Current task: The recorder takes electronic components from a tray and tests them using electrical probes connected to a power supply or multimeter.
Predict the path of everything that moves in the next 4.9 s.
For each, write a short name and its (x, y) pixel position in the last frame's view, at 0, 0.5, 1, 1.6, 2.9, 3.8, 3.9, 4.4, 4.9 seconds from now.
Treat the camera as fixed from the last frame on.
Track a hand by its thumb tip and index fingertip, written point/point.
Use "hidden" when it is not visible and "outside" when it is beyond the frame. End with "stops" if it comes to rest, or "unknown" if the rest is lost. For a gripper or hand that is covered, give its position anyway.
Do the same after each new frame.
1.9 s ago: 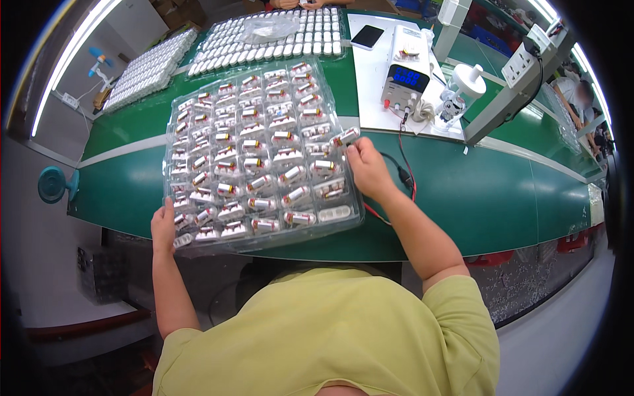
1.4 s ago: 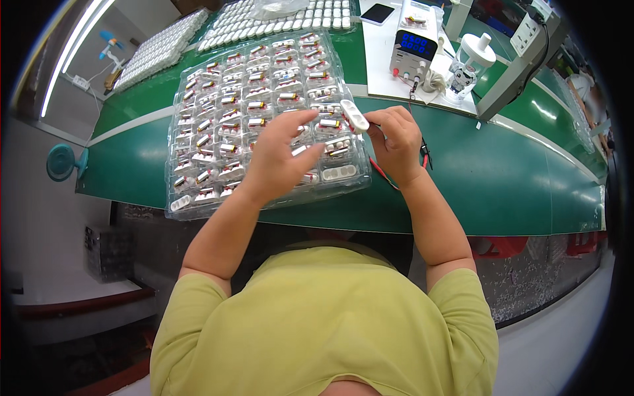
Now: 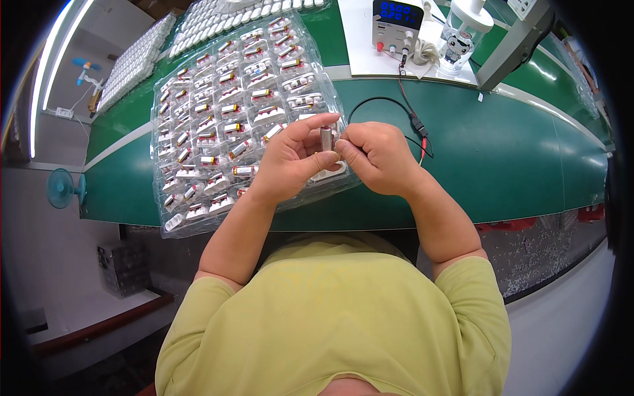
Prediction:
white battery module: (327, 140) (327, 143) (321, 145) (326, 165) stops
white battery module: (315, 148) (315, 148) (315, 148) (315, 148) (328, 133) (326, 127) (327, 130) (327, 139) (309, 130)
left hand: (335, 156)/(337, 118) (335, 163)/(334, 123) (325, 158)/(329, 126) (325, 154)/(321, 141) (320, 130)/(329, 115) (311, 144)/(304, 107) (322, 150)/(318, 110) (334, 159)/(334, 119) (306, 139)/(306, 122)
right hand: (342, 145)/(354, 152) (343, 150)/(355, 154) (337, 152)/(347, 156) (353, 115)/(357, 126) (342, 139)/(346, 145) (347, 135)/(348, 125) (344, 141)/(349, 135) (341, 149)/(354, 150) (362, 114)/(366, 128)

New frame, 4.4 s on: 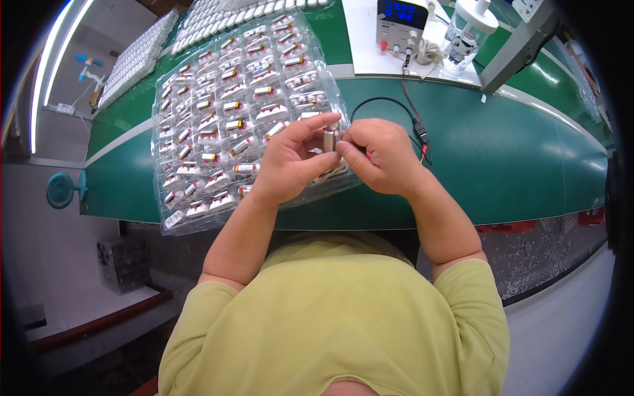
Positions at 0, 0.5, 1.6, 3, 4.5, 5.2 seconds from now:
black and red test cable: (403, 106) (394, 102) (400, 102) (359, 99) (393, 101) (397, 102)
white battery module: (330, 139) (312, 129) (321, 144) stops
white battery module: (312, 116) (312, 116) (320, 115) (376, 182) (330, 136) (345, 111)
left hand: (336, 159)/(337, 118) (308, 138)/(309, 121) (316, 110)/(319, 94) (380, 200)/(383, 170) (326, 142)/(330, 124) (304, 91)/(299, 86)
right hand: (343, 149)/(356, 150) (366, 114)/(370, 128) (348, 129)/(344, 137) (383, 100)/(377, 114) (347, 144)/(355, 153) (356, 123)/(358, 129)

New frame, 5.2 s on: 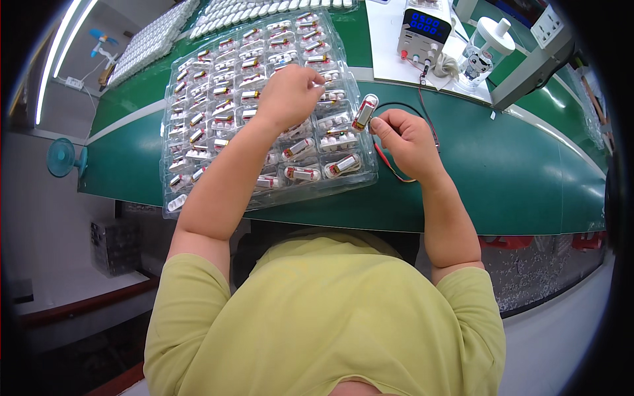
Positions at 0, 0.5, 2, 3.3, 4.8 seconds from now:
black and red test cable: (414, 109) (415, 108) (390, 106) (398, 179) (390, 106)
white battery module: (365, 112) (364, 107) (369, 105) (374, 100) (369, 105)
left hand: (325, 89)/(320, 83) (327, 98)/(317, 97) (179, 148)/(162, 146) (159, 148)/(164, 151) (160, 151)/(164, 152)
right hand: (374, 124)/(374, 131) (374, 125)/(377, 124) (375, 119)/(376, 121) (382, 113)/(380, 117) (379, 116)/(377, 122)

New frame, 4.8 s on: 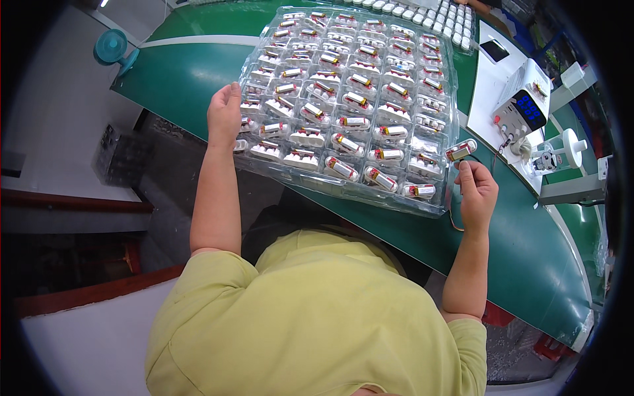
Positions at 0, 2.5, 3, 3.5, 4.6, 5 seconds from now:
black and red test cable: (475, 160) (478, 160) (477, 160) (479, 161) (460, 227) (459, 226)
white battery module: (460, 149) (460, 151) (460, 151) (461, 152) (480, 155) (479, 155)
left hand: (235, 83)/(234, 87) (232, 85)/(233, 89) (311, 59)/(310, 48) (301, 68)/(298, 67) (253, 45)/(262, 48) (232, 48)/(248, 50)
right hand: (464, 163)/(458, 166) (464, 165)/(458, 167) (465, 163)/(459, 164) (466, 166)/(460, 167) (486, 170)/(479, 167) (485, 169)/(478, 167)

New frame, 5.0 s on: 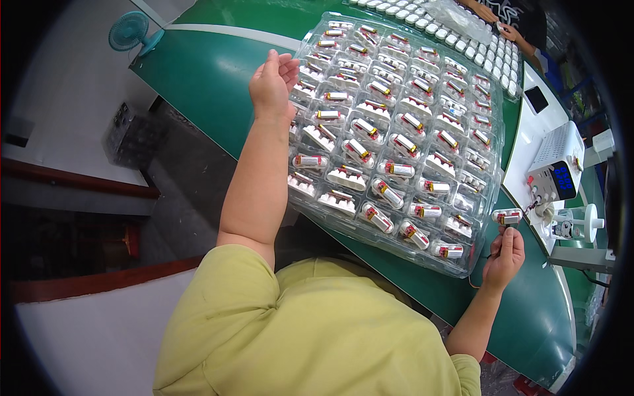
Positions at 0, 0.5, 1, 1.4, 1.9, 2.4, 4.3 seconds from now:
black and red test cable: (474, 281) (474, 281) (472, 280) (471, 280) (517, 233) (524, 247) (504, 228)
white battery module: (507, 216) (508, 216) (509, 216) (509, 217) (501, 226) (495, 227) (466, 205)
left hand: (271, 52)/(289, 57) (253, 58)/(275, 59) (254, 56)/(277, 60) (392, 83)/(383, 88) (477, 226)/(509, 203) (476, 243)/(501, 212) (458, 170)/(453, 163)
right hand: (510, 231)/(503, 227) (509, 231)/(503, 228) (510, 231)/(504, 226) (511, 229)/(504, 225) (499, 234)/(508, 233) (494, 239)/(495, 242) (512, 235)/(498, 241)

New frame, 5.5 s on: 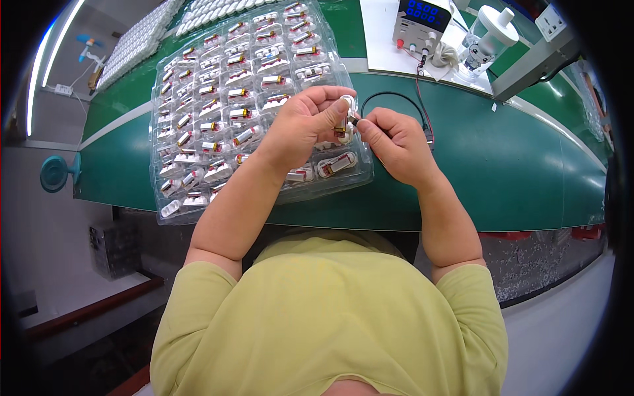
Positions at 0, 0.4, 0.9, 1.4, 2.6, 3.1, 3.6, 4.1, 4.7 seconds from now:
black and red test cable: (411, 101) (413, 102) (366, 105) (398, 96) (408, 99) (417, 105) (414, 104) (367, 114) (387, 96)
white battery module: (346, 116) (351, 123) (373, 84) (356, 103) (317, 77) (319, 83) (322, 89) stops
white battery module: (312, 71) (312, 71) (318, 70) (287, 76) hidden (338, 111) (358, 98) (377, 85) (367, 92)
white battery module: (306, 50) (306, 50) (306, 50) (306, 50) (306, 50) (306, 50) (306, 50) (310, 50) (300, 93)
left hand: (341, 100)/(352, 94) (360, 120)/(360, 110) (313, 72)/(302, 69) (275, 62)/(281, 62) (312, 86)/(312, 60) (331, 59)/(357, 86) (363, 80)/(372, 100) (306, 56)/(303, 45) (299, 68)/(305, 78)
right hand: (360, 125)/(367, 134) (360, 136)/(367, 143) (380, 105)/(381, 107) (376, 113)/(382, 106) (378, 105)/(378, 117) (358, 121)/(359, 126) (357, 127)/(363, 132) (385, 102)/(391, 100) (378, 108)/(384, 113)

